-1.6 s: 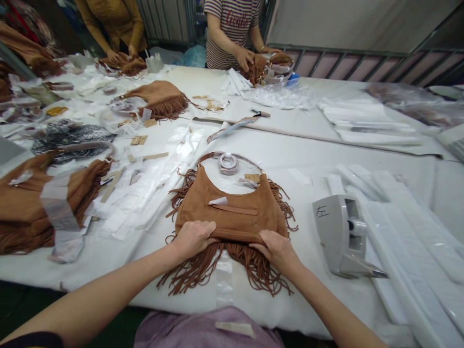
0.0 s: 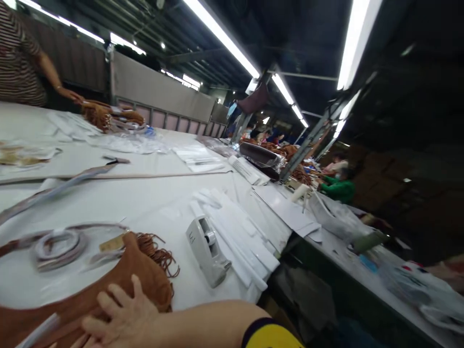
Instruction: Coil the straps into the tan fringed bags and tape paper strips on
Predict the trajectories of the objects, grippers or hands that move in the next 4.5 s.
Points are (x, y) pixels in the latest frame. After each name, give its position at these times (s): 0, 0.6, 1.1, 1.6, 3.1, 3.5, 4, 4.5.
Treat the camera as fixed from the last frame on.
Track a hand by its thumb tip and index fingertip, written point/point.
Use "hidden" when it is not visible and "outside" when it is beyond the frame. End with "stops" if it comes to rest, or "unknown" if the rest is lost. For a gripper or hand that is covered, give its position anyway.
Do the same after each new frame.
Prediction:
tan fringed suede bag: hidden hidden (58, 341) outside (67, 337) outside outside outside
folded white paper strip: hidden hidden hidden hidden (185, 237) outside outside outside

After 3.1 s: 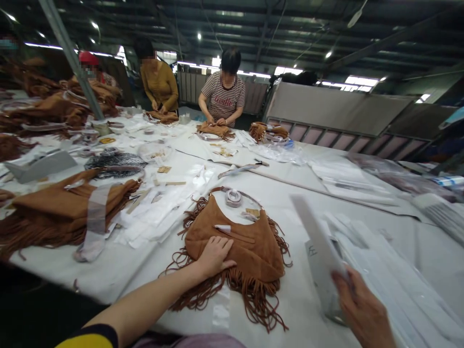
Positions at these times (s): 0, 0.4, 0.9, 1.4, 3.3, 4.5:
folded white paper strip: (320, 246) (220, 243) (234, 250) (231, 249) (200, 234) (201, 237)
translucent paper band: (221, 309) (221, 309) (221, 309) (221, 309) hidden (242, 220)
left hand: (236, 262)/(234, 242) (235, 273)/(234, 259) (234, 257)/(228, 250) (234, 257)/(228, 250) (229, 252)/(236, 247) (231, 256)/(238, 250)
right hand: (335, 278)/(336, 265) (249, 250)/(242, 246) (260, 254)/(252, 252) (259, 258)/(252, 259) (245, 244)/(243, 246) (239, 215)/(242, 219)

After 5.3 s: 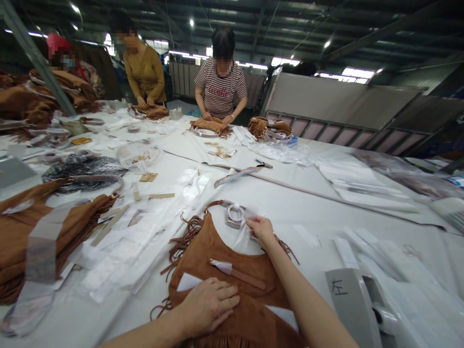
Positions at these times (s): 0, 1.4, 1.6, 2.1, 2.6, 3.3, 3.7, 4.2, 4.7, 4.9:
tan fringed suede bag: (232, 288) (234, 294) (234, 297) (232, 295) stops
folded white paper strip: (190, 282) (233, 306) (233, 307) (231, 303) stops
translucent paper band: (244, 235) (236, 282) (235, 283) (233, 294) (232, 293) (230, 300) (230, 294) (231, 293) (231, 296) (231, 298)
left hand: (231, 312)/(241, 302) (231, 332)/(238, 309) outside/(236, 310) (213, 339)/(232, 319) (210, 334)/(231, 319) (209, 329)/(229, 319) (209, 330)/(228, 316) (210, 332)/(229, 321) (211, 337)/(229, 326) (210, 337)/(229, 327)
right hand: (245, 220)/(247, 221) (242, 343)/(227, 317) outside/(228, 321) outside outside outside outside outside outside outside

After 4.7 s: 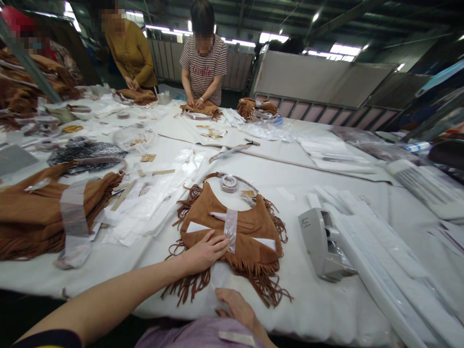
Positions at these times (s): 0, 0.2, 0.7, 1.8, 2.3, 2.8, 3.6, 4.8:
tan fringed suede bag: (231, 231) (231, 231) (232, 225) (232, 213) (217, 199) (237, 224) (229, 233) (230, 231)
translucent paper band: (231, 232) (230, 231) (232, 228) (236, 216) (237, 217) (237, 218) (231, 228) (231, 225)
piece of clear tape: hidden hidden hidden hidden hidden hidden (351, 265) (318, 263)
left hand: (218, 255)/(230, 248) (217, 255)/(230, 249) (229, 249)/(230, 241) unknown
right hand: (222, 310)/(215, 296) (234, 286)/(221, 283) (239, 227)/(236, 229) (239, 215)/(236, 216) unknown

